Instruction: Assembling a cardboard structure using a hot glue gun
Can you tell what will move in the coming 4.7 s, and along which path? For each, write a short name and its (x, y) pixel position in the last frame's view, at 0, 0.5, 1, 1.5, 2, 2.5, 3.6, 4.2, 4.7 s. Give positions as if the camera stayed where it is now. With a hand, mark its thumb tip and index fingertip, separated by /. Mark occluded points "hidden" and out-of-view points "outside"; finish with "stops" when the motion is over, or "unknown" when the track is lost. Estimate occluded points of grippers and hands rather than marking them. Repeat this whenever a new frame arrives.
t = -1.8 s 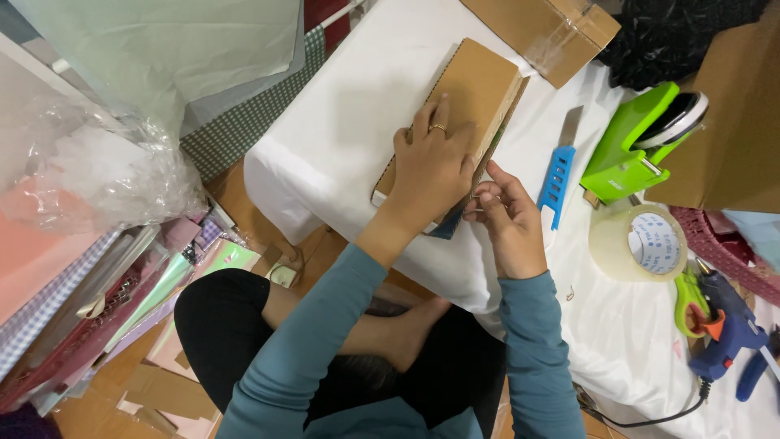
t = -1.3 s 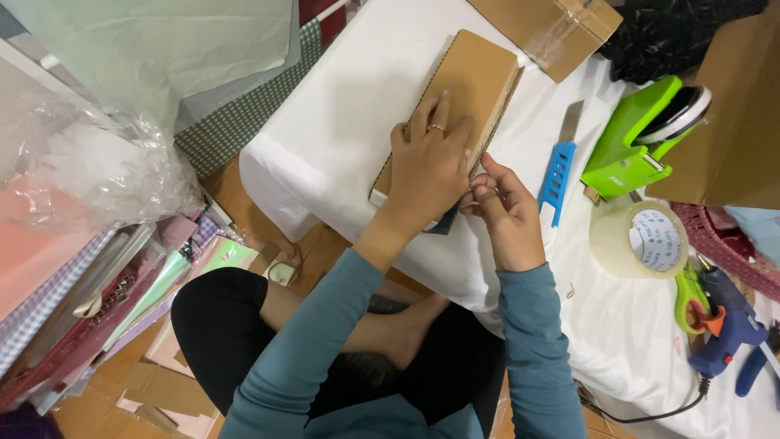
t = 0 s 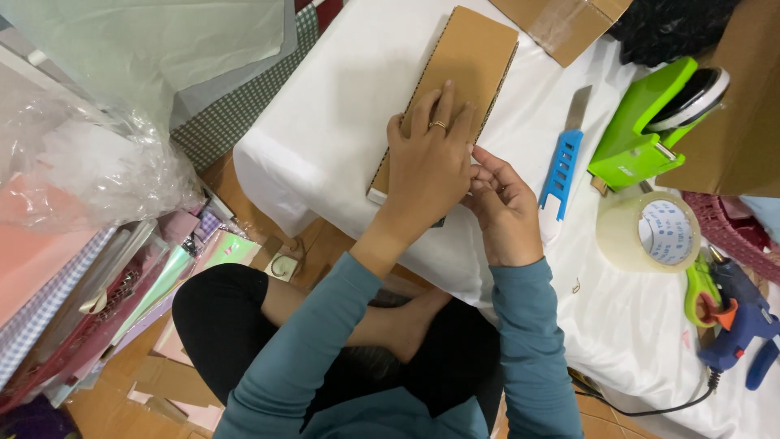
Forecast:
long folded cardboard sleeve: (445, 110) (445, 110) (447, 112) (458, 131) (463, 132) (495, 112) (435, 16) (423, 151) (418, 156)
blue and white utility knife: (562, 168) (562, 168) (562, 168) (562, 168) (562, 168) (572, 138) stops
left hand: (465, 149)/(469, 111) (466, 147)/(469, 109) (465, 151)/(472, 114) (489, 209)/(475, 127) (453, 196)/(485, 136) (469, 179)/(498, 117) (402, 118)/(459, 43) (384, 201)/(435, 165) (456, 208)/(474, 149)
right hand: (471, 184)/(470, 148) (449, 217)/(464, 177) (435, 222)/(452, 195) (412, 217)/(496, 163) (420, 221)/(526, 163) (537, 177)/(583, 152) (435, 233)/(423, 216) (504, 189)/(530, 151) (501, 182)/(519, 163)

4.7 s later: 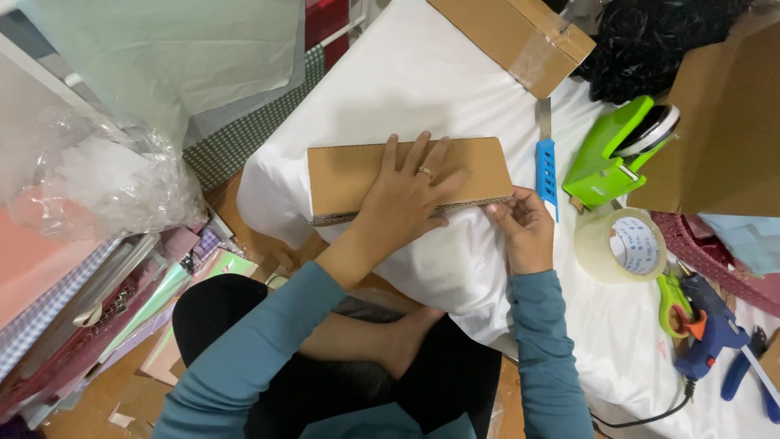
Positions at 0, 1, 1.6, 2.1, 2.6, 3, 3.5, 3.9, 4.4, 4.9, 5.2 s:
long folded cardboard sleeve: (409, 179) (411, 180) (416, 176) (414, 178) (418, 179) (417, 178) (420, 177) (418, 178) (417, 186) (423, 187) (423, 187)
left hand: (443, 226)/(459, 174) (451, 214)/(479, 176) (408, 230)/(438, 168) (326, 241)/(364, 188) (330, 233)/(363, 191) (338, 231)/(361, 193) (350, 233)/(357, 200) (360, 224)/(354, 199) (346, 242)/(360, 205) (352, 240)/(360, 210) (354, 236)/(360, 208)
right hand: (484, 204)/(500, 187) (488, 204)/(500, 193) (495, 202)/(503, 195) (492, 199)/(500, 193) (505, 203)/(511, 192) (504, 199)/(512, 188) (499, 197)/(516, 182) (496, 197)/(501, 192) (498, 198)/(504, 191) (515, 203)/(516, 192) (516, 203)/(516, 192)

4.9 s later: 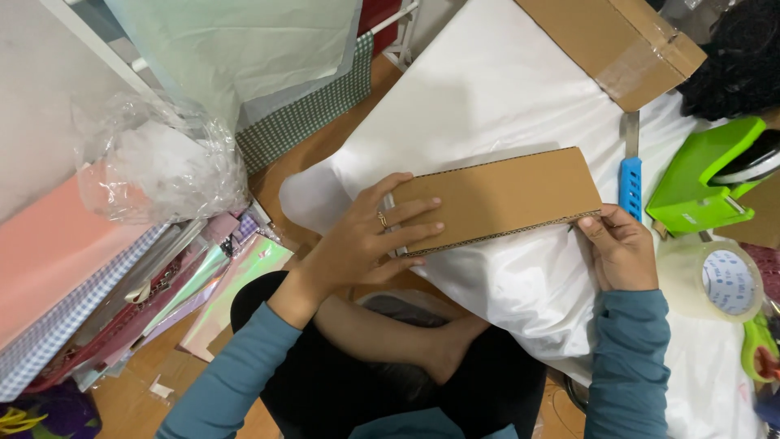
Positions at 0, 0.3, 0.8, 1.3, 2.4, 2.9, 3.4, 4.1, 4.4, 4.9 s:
long folded cardboard sleeve: (494, 200) (494, 201) (491, 202) (486, 204) (479, 198) (476, 198) (470, 198) (467, 195) stops
left hand: (426, 257)/(440, 228) (429, 253)/(441, 226) (425, 254)/(429, 233) (423, 258)/(423, 249) (473, 226)/(478, 235) (494, 218)/(494, 233) (527, 210)/(523, 224) (536, 210)/(532, 217) (535, 211)/(529, 221) (544, 209)/(542, 215)
right hand: (585, 220)/(587, 208) (586, 220)/(587, 209) (582, 222)/(585, 209) (567, 221)/(574, 214) (560, 222)/(565, 221) (556, 222)/(563, 222) (551, 223)/(556, 226) stops

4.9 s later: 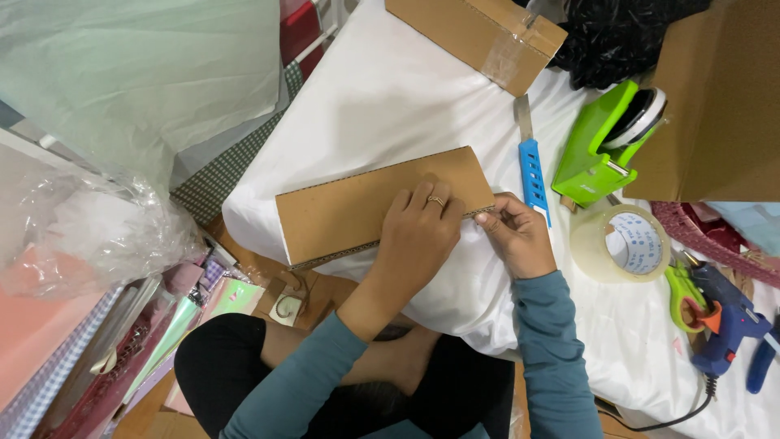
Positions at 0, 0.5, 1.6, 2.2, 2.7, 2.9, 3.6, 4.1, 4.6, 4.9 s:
dark blue hot glue gun: (729, 316) (729, 316) (729, 316) (729, 316) (729, 316) (729, 316) (729, 316) (729, 316) (729, 316) (744, 308)
left hand: (452, 206)/(452, 212) (466, 200)/(467, 211) (477, 204)/(480, 207) (479, 210)/(481, 215) (449, 226)/(441, 213) (416, 231)/(408, 215) (359, 241)/(353, 234) (342, 238)/(342, 233) (327, 258)/(323, 236) (330, 276)/(313, 220)
right hand: (476, 215)/(480, 214) (473, 216)/(474, 210) (477, 211)/(477, 205) (478, 214)/(477, 210) (476, 215)/(478, 214) (477, 214)/(479, 215) (480, 213)/(484, 210) (482, 209)/(484, 204) (616, 269)/(623, 257) (732, 327)/(746, 347)

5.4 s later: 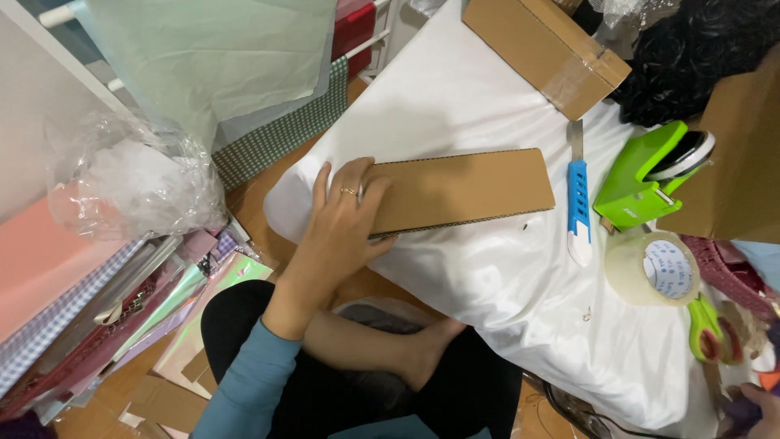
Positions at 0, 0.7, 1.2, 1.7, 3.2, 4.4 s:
dark blue hot glue gun: (750, 409) (516, 295) (454, 288) (457, 276) (512, 266) (520, 260)
left hand: (392, 239)/(385, 183) (387, 250)/(389, 182) (355, 220)/(389, 185) (360, 220)/(391, 185) (387, 237)/(397, 185) (389, 243)/(394, 184)
right hand: (750, 385)/(738, 388) (498, 309)/(504, 306) (457, 301)/(454, 292) (462, 303)/(477, 301) (508, 287)/(508, 290) (518, 289)/(517, 293)

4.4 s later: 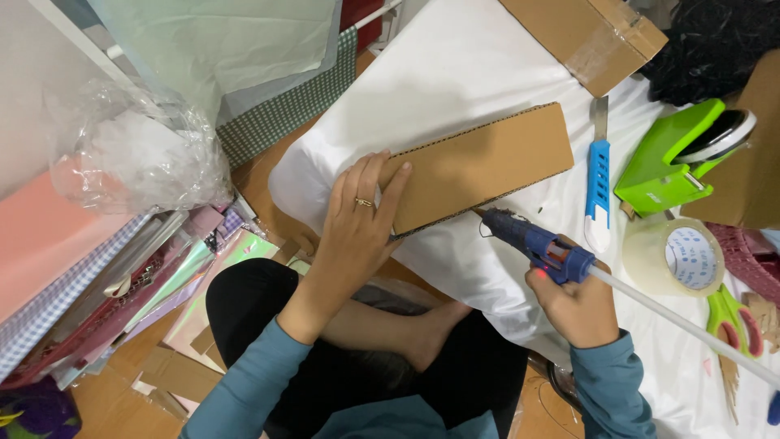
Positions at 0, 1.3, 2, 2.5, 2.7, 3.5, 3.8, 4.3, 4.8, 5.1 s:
long folded cardboard sleeve: (475, 168) (470, 168) (466, 166) (461, 157) (460, 153) (444, 82) (436, 93) (442, 169) (326, 133) (247, 112)
dark blue hot glue gun: (540, 245) (569, 235) (590, 239) (736, 295) outside outside outside outside outside outside
left hand: (401, 224)/(409, 162) (409, 236)/(402, 169) (419, 231)/(417, 195) (419, 223)/(414, 193) (416, 218)/(411, 187) (345, 176)/(379, 161) (336, 191)/(359, 168) (388, 259)/(364, 222) (249, 250)/(259, 234) (184, 247)/(244, 217)
right hand: (536, 275)/(534, 279) (559, 262)/(579, 261) (568, 264)/(565, 258) (661, 310)/(675, 317) outside/(762, 346) outside outside/(777, 353) (748, 388)/(777, 388) (473, 296)/(475, 269) (547, 252)/(544, 238)

